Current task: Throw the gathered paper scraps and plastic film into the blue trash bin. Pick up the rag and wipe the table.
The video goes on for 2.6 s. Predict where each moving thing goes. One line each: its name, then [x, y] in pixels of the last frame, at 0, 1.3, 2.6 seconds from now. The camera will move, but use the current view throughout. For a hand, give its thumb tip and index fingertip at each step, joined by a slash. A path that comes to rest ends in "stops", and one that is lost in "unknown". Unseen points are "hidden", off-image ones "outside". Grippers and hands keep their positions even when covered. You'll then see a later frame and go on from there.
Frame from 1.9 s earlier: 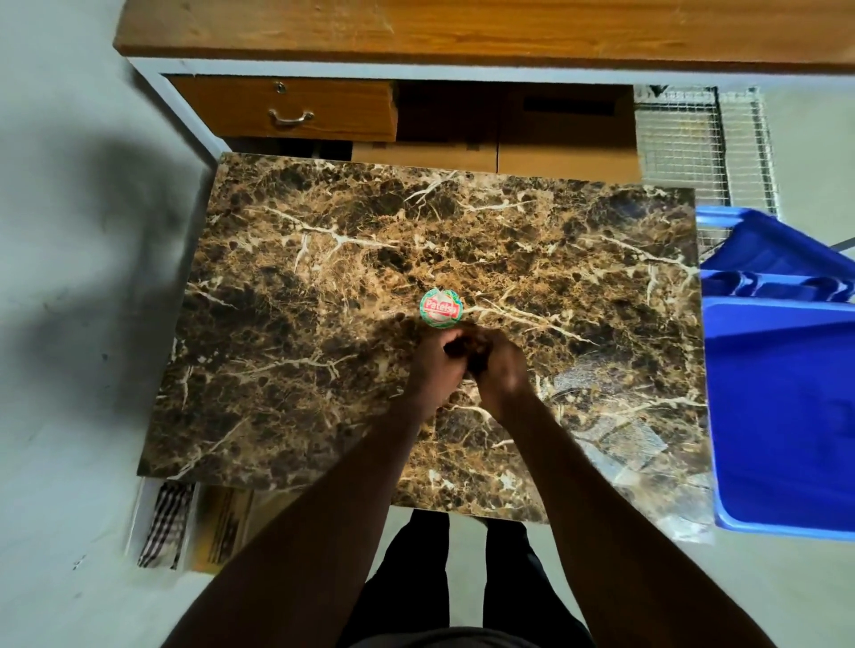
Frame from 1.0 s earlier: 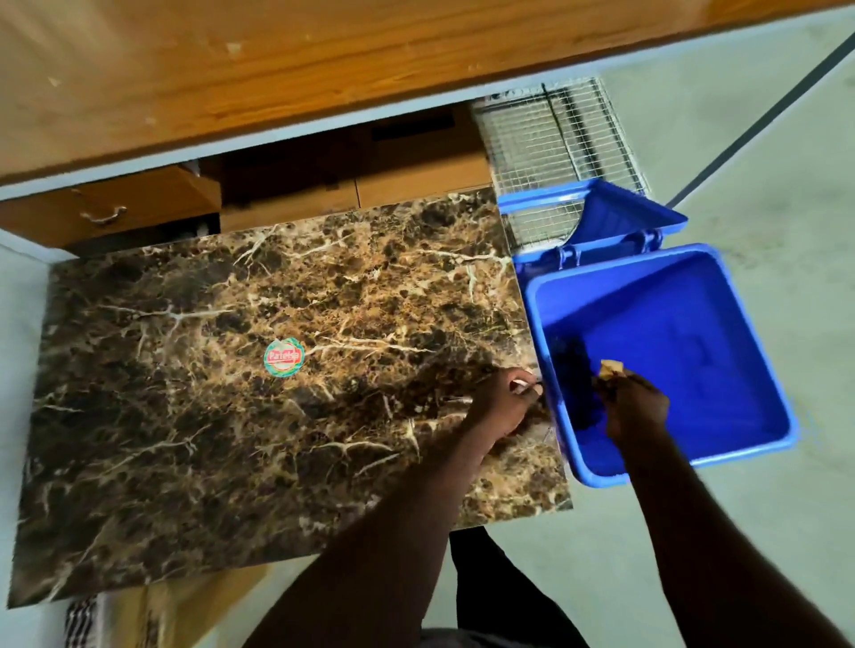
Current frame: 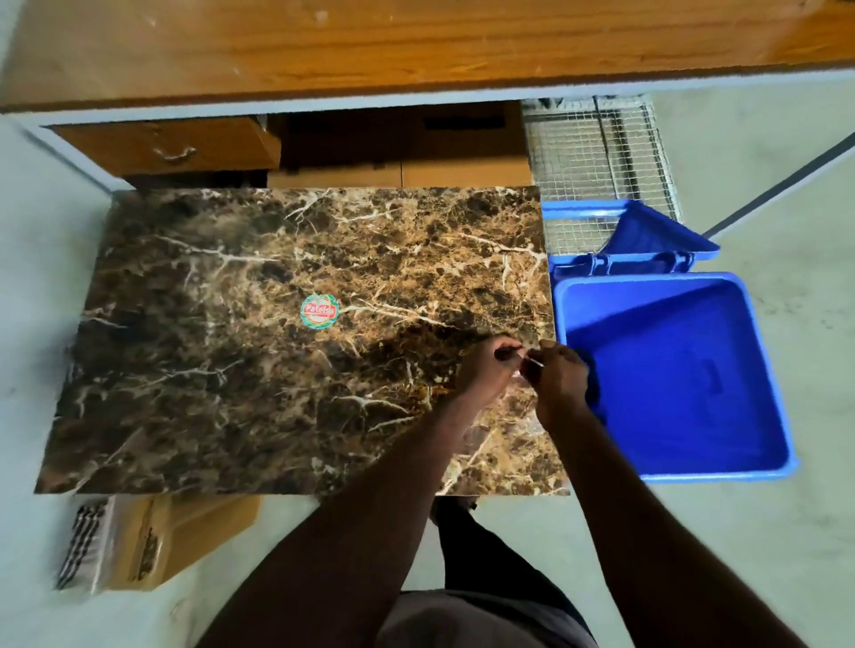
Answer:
left hand: [521, 353]/[520, 344] [55, 502]/[66, 492] [61, 553]/[64, 573]
right hand: [538, 356]/[534, 347] [99, 461]/[81, 473] [72, 530]/[88, 510]

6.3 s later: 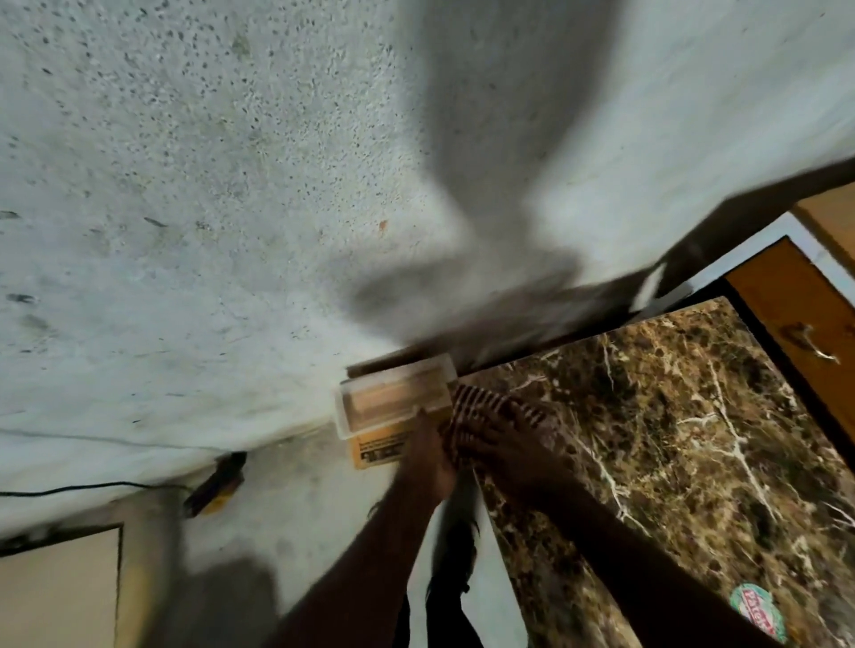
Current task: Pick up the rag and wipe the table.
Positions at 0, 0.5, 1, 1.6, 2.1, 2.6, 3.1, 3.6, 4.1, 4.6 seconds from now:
maroon and white checkered rag: [498, 420] [490, 403] [492, 384] [581, 366] [574, 367] [687, 334] [630, 354] [702, 331] [737, 330] [819, 442]
left hand: [439, 393]/[470, 412] [424, 391]/[457, 404] [432, 355]/[453, 369] [497, 370]/[497, 364] [528, 355]/[518, 352] [582, 343]/[573, 341] [581, 341]/[577, 346] [605, 339]/[605, 332] [624, 339]/[625, 333] [635, 341]/[633, 334]
right hand: [478, 462]/[460, 441] [457, 453]/[447, 425] [449, 412]/[446, 383] [540, 353]/[547, 348] [532, 360]/[535, 348] [648, 311]/[643, 313] [586, 341]/[587, 333] [665, 311]/[661, 311] [716, 295]/[720, 296] [804, 400]/[811, 410]

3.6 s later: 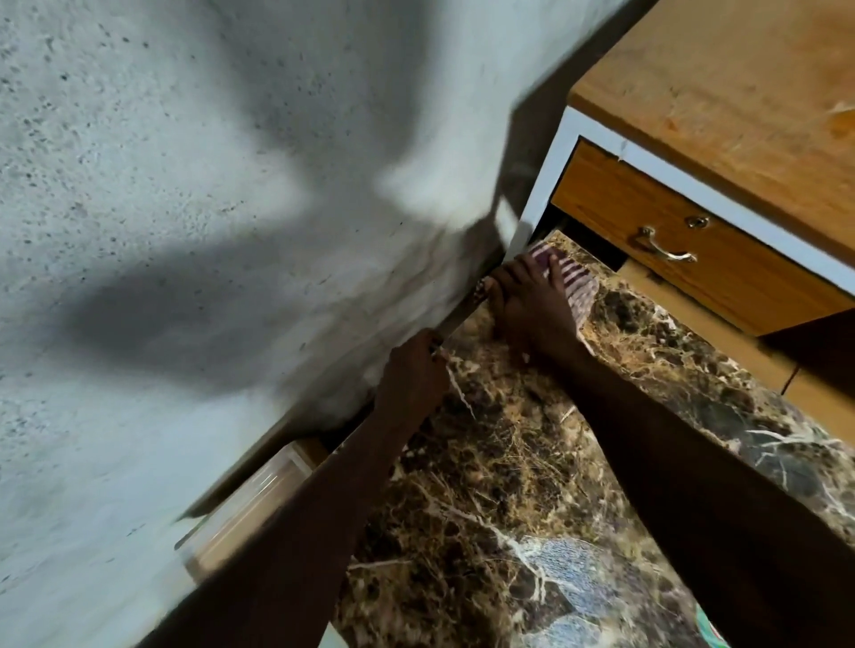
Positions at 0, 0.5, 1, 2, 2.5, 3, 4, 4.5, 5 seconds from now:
maroon and white checkered rag: [545, 286] [582, 264] [712, 361] [559, 387] [594, 358] [464, 537] [383, 598] [397, 623] outside
left hand: [440, 355]/[441, 341] [466, 338]/[466, 328] [476, 339]/[473, 327] [472, 343]/[467, 327] [473, 342]/[469, 327] [478, 352]/[476, 336] [472, 345]/[467, 316] [475, 343]/[472, 328] [479, 411]/[497, 367]
right hand: [495, 283]/[496, 279] [543, 236]/[552, 230] [679, 320]/[691, 321] [510, 401]/[510, 361] [544, 364]/[545, 326] [412, 573]/[406, 521] outside/[313, 599] outside/[333, 619] outside

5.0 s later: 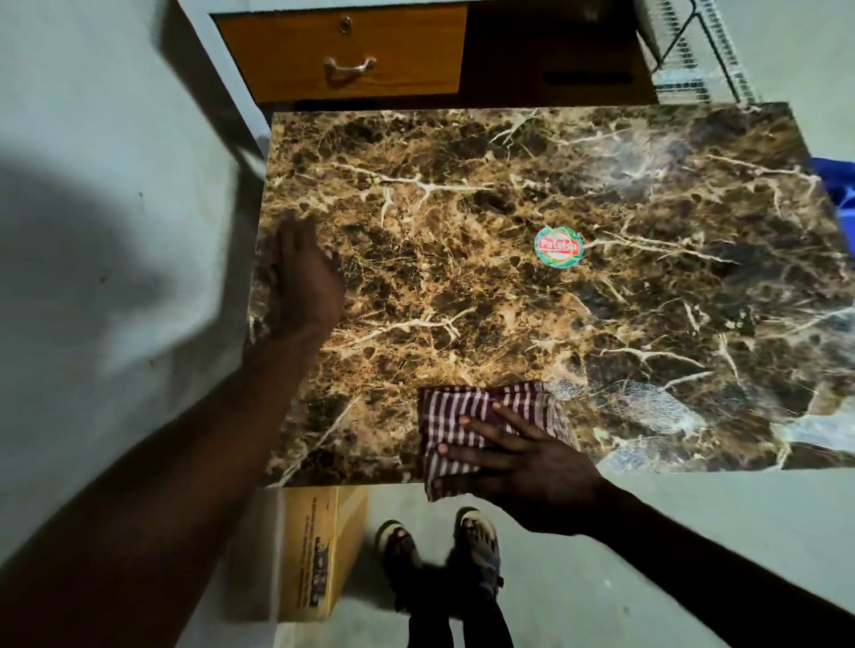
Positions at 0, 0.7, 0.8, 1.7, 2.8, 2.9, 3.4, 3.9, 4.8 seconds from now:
maroon and white checkered rag: [492, 436] [462, 297] [463, 302] [465, 209] [463, 162] [462, 154] [460, 122] [448, 126] [562, 129]
left hand: [320, 264]/[303, 223] [397, 263]/[412, 251] [398, 266]/[413, 251] [399, 238]/[403, 198] [387, 172]/[395, 151] [388, 167]/[395, 143] [392, 146]/[388, 120] [404, 156]/[399, 122] [412, 162]/[437, 115]
right hand: [484, 492]/[448, 475] [433, 332]/[409, 309] [437, 345]/[412, 321] [438, 239]/[417, 223] [437, 195]/[414, 178] [435, 185]/[413, 169] [420, 141]/[411, 115] [402, 137]/[407, 97] [520, 109]/[530, 111]

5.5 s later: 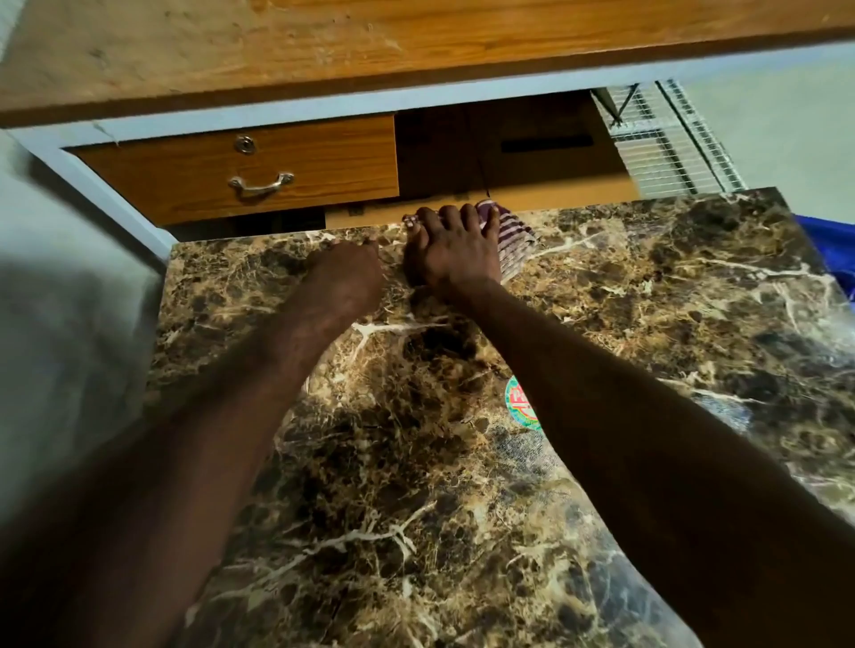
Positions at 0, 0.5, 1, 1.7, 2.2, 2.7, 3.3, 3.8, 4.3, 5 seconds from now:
maroon and white checkered rag: [474, 242] [497, 266] [507, 301] [527, 379] [543, 423] [524, 387] [575, 595] [567, 602] outside outside
left hand: [352, 286]/[369, 239] [358, 282]/[374, 231] [406, 298]/[414, 288] [436, 356]/[421, 305] [446, 403]/[466, 352] [450, 387]/[452, 332] [458, 454]/[478, 396] [498, 479]/[506, 437] [521, 499]/[507, 442] [536, 514]/[501, 450]
right hand: [422, 232]/[428, 213] [444, 271]/[445, 234] [451, 315]/[449, 272] [462, 390]/[463, 340] [471, 441]/[475, 385] [449, 393]/[467, 344] [512, 631]/[508, 557] [490, 626]/[487, 549] outside outside

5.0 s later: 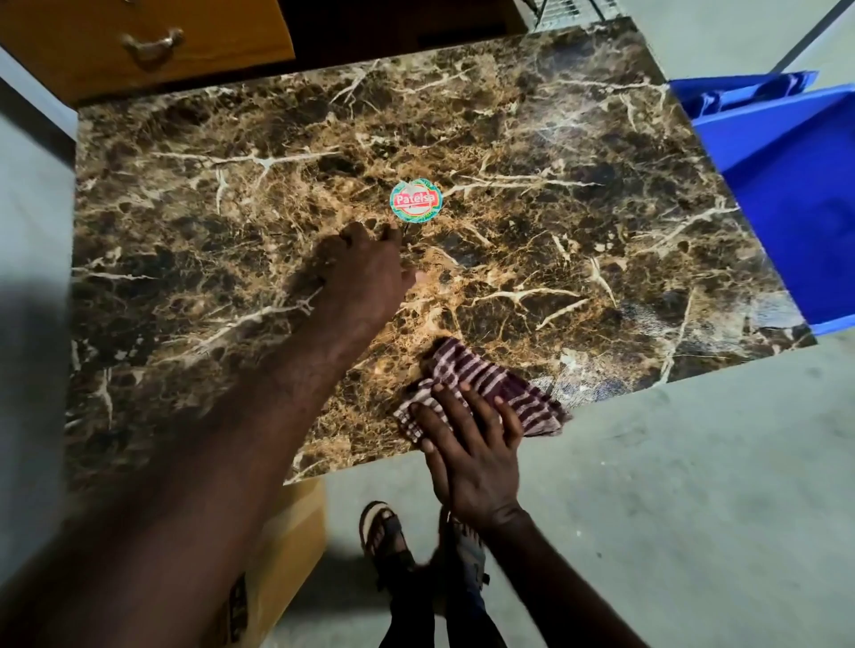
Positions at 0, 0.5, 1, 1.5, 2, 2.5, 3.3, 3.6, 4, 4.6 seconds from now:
maroon and white checkered rag: [477, 398] [438, 410] [598, 370] [578, 353] [525, 292] [558, 352] [515, 300] [515, 313] [489, 241] [489, 255]
left hand: [414, 276]/[385, 236] [459, 273]/[437, 249] [456, 282]/[427, 255] [444, 269]/[431, 245] [413, 242]/[417, 233] [425, 221]/[422, 220] [414, 242]/[405, 198] [419, 252]/[395, 173] [405, 216]/[401, 180] [392, 180]/[396, 129]
right hand: [432, 431]/[428, 395] [398, 447]/[391, 409] [555, 392]/[550, 357] [519, 362]/[518, 315] [476, 303]/[467, 265] [507, 355]/[513, 305] [459, 318]/[449, 275] [458, 329]/[448, 284] [430, 251]/[423, 212] [435, 274]/[429, 229]

